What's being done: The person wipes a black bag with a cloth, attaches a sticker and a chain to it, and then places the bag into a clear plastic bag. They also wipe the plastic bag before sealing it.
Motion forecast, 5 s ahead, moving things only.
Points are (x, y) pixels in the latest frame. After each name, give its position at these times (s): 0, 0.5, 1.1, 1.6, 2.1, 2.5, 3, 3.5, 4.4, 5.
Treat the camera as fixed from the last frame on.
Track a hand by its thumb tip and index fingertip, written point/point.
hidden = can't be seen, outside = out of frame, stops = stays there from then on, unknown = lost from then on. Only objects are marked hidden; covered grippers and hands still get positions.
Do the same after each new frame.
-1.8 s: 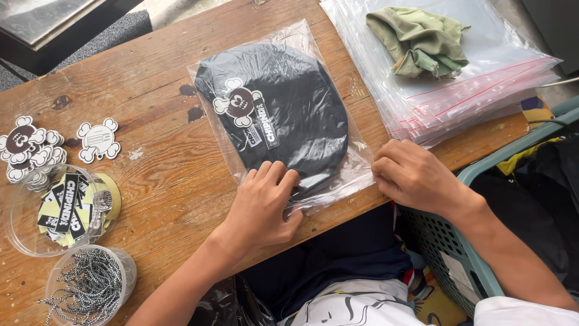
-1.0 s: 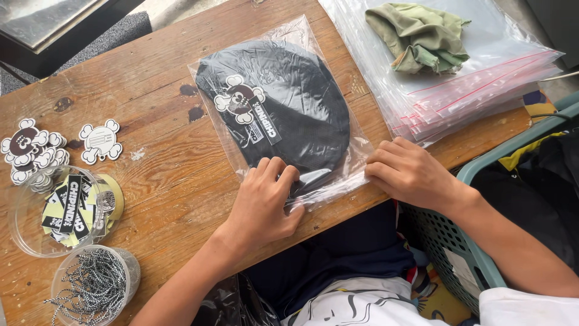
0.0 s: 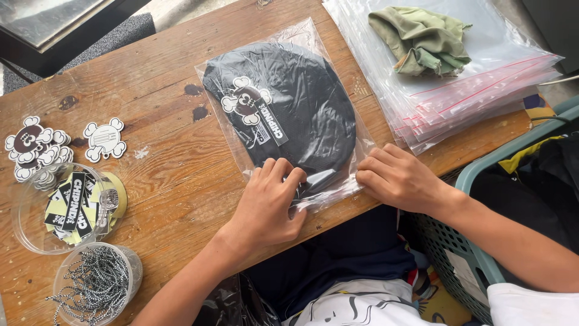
right hand: (356, 175)/(358, 178) (350, 181)/(349, 182) (343, 183)/(343, 185) (348, 182)/(343, 184) (337, 186)/(335, 186) (333, 188)/(332, 187) (332, 190)/(327, 190) (330, 193)/(325, 194) (318, 198)/(315, 195) (312, 204)/(312, 199)

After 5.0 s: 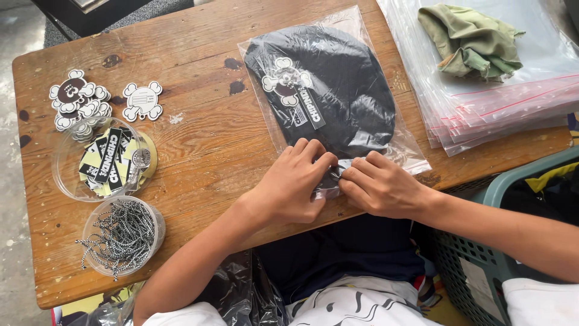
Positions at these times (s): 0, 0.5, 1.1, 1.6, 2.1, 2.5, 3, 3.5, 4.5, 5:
clear zip bag containing a black pouch: (329, 104) (329, 102) (329, 103) (329, 103) (327, 104) (326, 103) (325, 105) (323, 106) (317, 118) (355, 143)
left hand: (320, 198)/(329, 168) (316, 199)/(327, 165) (318, 195)/(333, 164) (321, 181)/(335, 162) (321, 175)/(335, 161) (320, 173)/(335, 161) (321, 173)/(335, 162) (319, 164)/(337, 159) (321, 163)/(306, 157) (350, 160)/(360, 129)
right hand: (343, 185)/(342, 181) (336, 186)/(338, 180) (329, 184)/(333, 182) (324, 189)/(326, 185) (318, 194)/(321, 187) (314, 197)/(317, 188) (316, 196)/(318, 188) (310, 201)/(313, 192) (344, 48)/(357, 42) (417, 102)/(403, 89)

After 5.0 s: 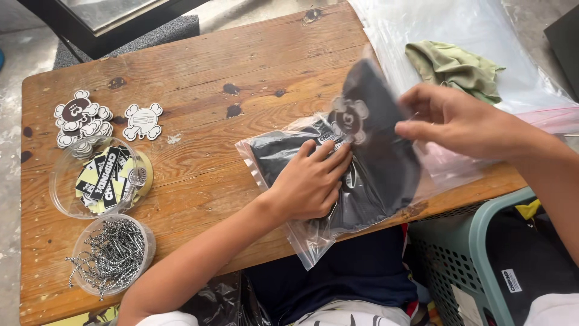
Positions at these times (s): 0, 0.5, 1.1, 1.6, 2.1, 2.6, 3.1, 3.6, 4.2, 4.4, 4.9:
clear zip bag containing a black pouch: (344, 168) (303, 176) (297, 184) (298, 185) (301, 184) (308, 183) (332, 168) (325, 171) stops
left hand: (339, 184)/(349, 154) (274, 170)/(270, 154) (300, 182)/(291, 133) (290, 172)/(299, 130) (287, 174)/(299, 132) (289, 172)/(300, 129) (333, 199)/(323, 165) (326, 201)/(321, 177) stops
right hand: (401, 131)/(389, 118) (316, 198)/(313, 158) (291, 227)/(298, 152) (290, 226)/(295, 155) (293, 232)/(299, 167) (329, 184)/(337, 141) (345, 165)/(362, 130) (253, 124)/(261, 128) (258, 130)/(271, 134) (260, 132)/(272, 135) (263, 136)/(278, 136)

